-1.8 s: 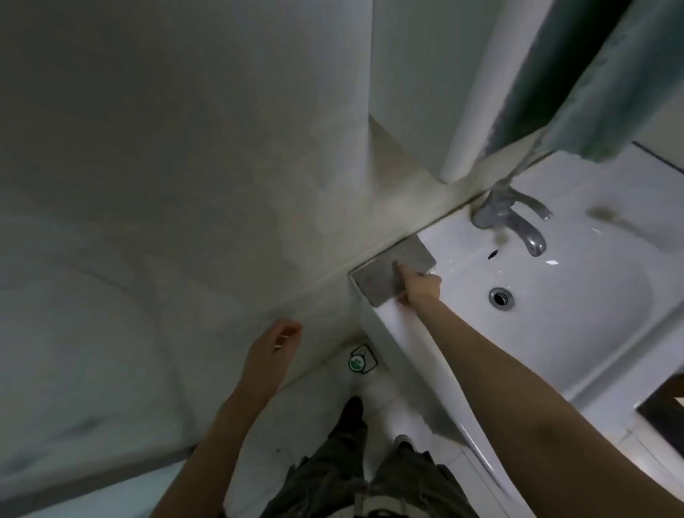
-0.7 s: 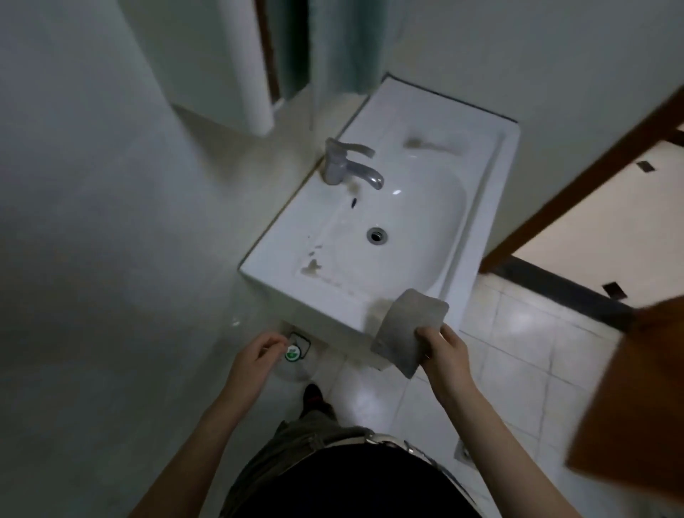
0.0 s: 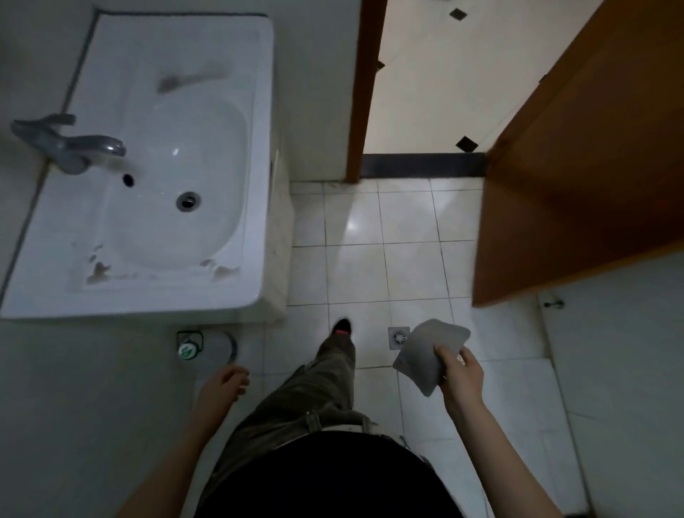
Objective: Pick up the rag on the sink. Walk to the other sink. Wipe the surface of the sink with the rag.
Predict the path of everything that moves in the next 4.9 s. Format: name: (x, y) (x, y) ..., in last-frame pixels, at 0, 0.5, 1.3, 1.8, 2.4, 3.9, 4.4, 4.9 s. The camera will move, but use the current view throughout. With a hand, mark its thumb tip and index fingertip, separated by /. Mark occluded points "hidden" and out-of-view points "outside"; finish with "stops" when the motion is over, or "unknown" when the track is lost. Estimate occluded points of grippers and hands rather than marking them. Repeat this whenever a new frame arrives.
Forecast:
gray rag: (430, 355) (459, 208) (398, 60) (306, 33) (200, 43) (166, 96) (149, 98) (157, 56)
left hand: (241, 378)/(248, 381) (329, 231)/(334, 232) (362, 171)/(367, 166) (299, 132)/(301, 128) (221, 92)/(209, 114) (227, 96)/(218, 118) stops
right hand: (435, 348)/(444, 342) (466, 197)/(470, 197) (397, 48)/(392, 49) (305, 27)/(296, 29) (196, 37)/(187, 37) (175, 91)/(158, 99) (159, 93)/(140, 98) (168, 52)/(153, 56)

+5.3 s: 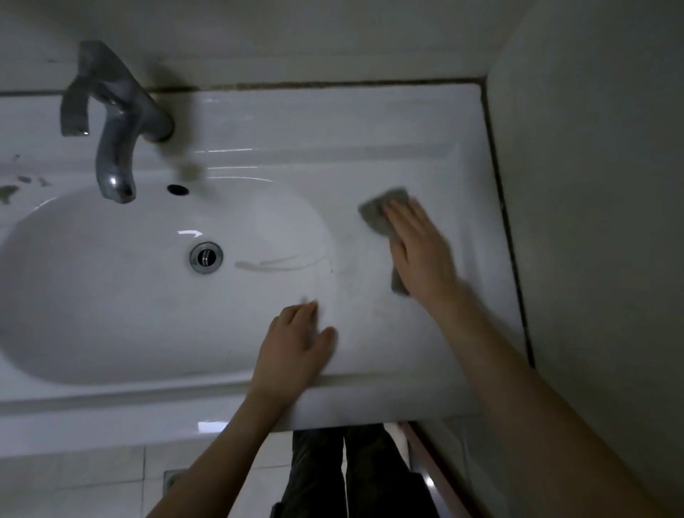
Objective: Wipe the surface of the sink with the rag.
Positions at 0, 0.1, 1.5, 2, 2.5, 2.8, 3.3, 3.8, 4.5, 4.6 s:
gray rag: (387, 224) (352, 202) (394, 337) (391, 219) (411, 206) (356, 269) (438, 97) (268, 108) (285, 103) (271, 113)
left hand: (330, 327)/(314, 301) (330, 326)/(314, 300) (319, 335)/(314, 306) (326, 339)/(313, 304) (331, 340)/(312, 303) (336, 333)/(313, 296) (271, 158)/(244, 116) (234, 139)/(217, 101) stops
right hand: (394, 235)/(388, 209) (360, 216)/(355, 192) (413, 348)/(394, 325) (388, 229)/(396, 197) (409, 216)/(415, 186) (367, 275)/(358, 250) (442, 97)/(449, 65) (273, 132)/(274, 103) (299, 130)/(293, 98) (297, 138)/(278, 100)

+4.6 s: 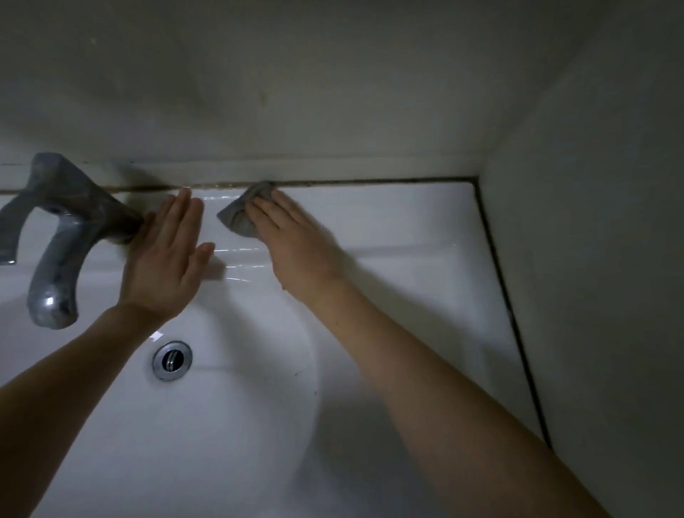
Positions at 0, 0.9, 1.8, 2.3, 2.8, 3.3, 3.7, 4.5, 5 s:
gray rag: (250, 214) (466, 283) outside outside outside outside outside outside outside
left hand: (207, 240)/(193, 197) (207, 241)/(192, 199) (201, 286)/(201, 249) outside outside outside outside outside outside
right hand: (278, 238)/(258, 200) (454, 313)/(478, 276) outside/(474, 516) outside outside outside outside outside outside

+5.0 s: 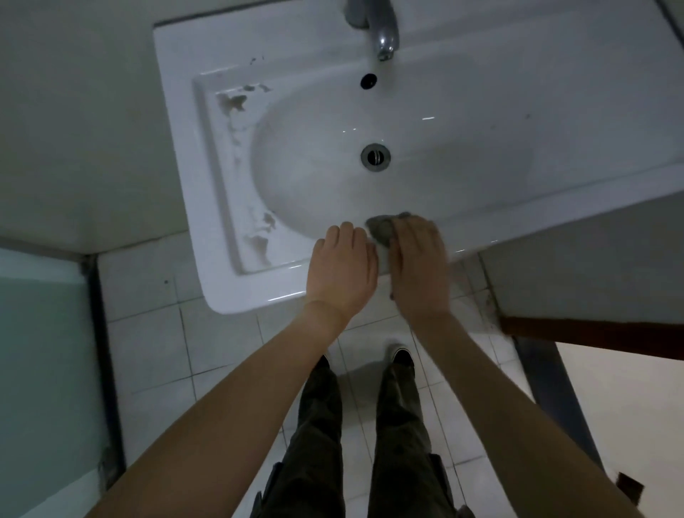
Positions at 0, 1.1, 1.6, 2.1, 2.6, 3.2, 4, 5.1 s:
gray rag: (389, 232) (375, 235) (245, 260) (249, 201) (250, 218) (244, 187) (379, 203) (219, 113)
left hand: (361, 245)/(355, 253) (205, 197)/(173, 166) (198, 205)/(177, 180) (201, 205)/(178, 178) (201, 205)/(177, 177) (203, 206)/(179, 180) (199, 202)/(176, 176) (202, 205)/(177, 175)
right hand: (396, 241)/(396, 225) (381, 246)/(390, 225) (245, 289)/(246, 252) (250, 182)/(245, 169) (260, 224)/(249, 196) (255, 197)/(233, 163) (371, 197)/(340, 191) (236, 129)/(217, 95)

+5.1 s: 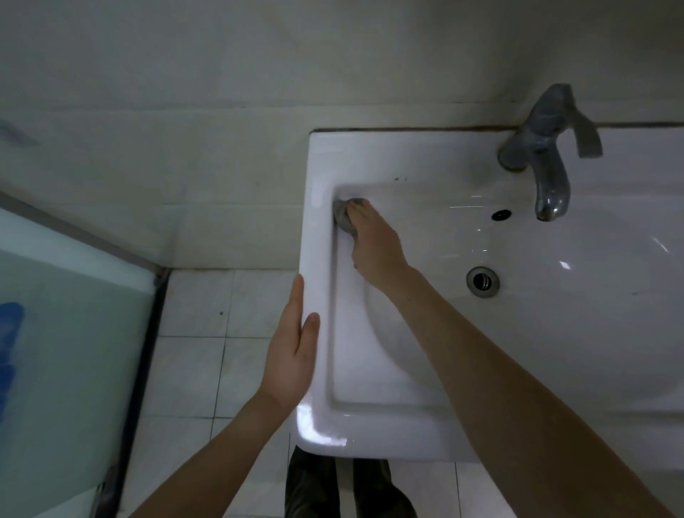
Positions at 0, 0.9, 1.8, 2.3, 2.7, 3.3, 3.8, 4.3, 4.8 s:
gray rag: (348, 218) (437, 235) (299, 175) (295, 195) (300, 227) (354, 211) (404, 347) (407, 254) (528, 356)
right hand: (359, 236)/(351, 202) (445, 209)/(434, 198) (297, 186)/(290, 183) (296, 203)/(290, 202) (309, 239)/(299, 222) (345, 227)/(352, 203) (409, 334)/(392, 319) (399, 265)/(414, 243) (545, 362)/(519, 345)

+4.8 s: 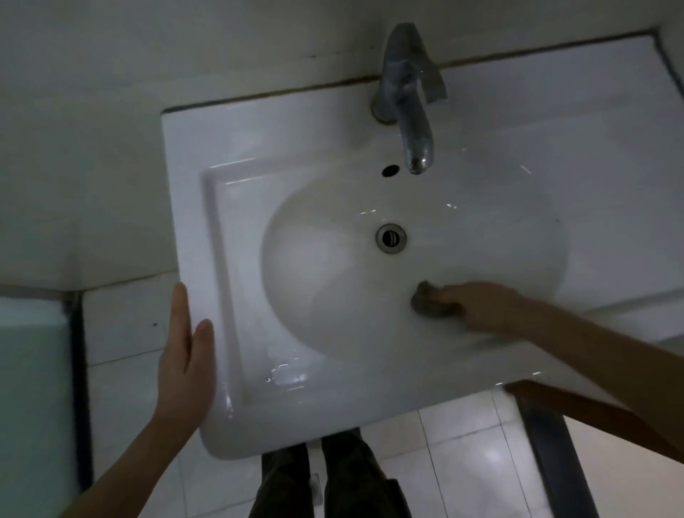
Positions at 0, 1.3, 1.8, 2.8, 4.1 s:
gray rag: (434, 301) (294, 306) (306, 325) (315, 369) (374, 324)
right hand: (447, 304)/(426, 293) (301, 317)/(294, 297) (319, 310)/(297, 292) (328, 372)/(302, 367) (383, 329)/(362, 313)

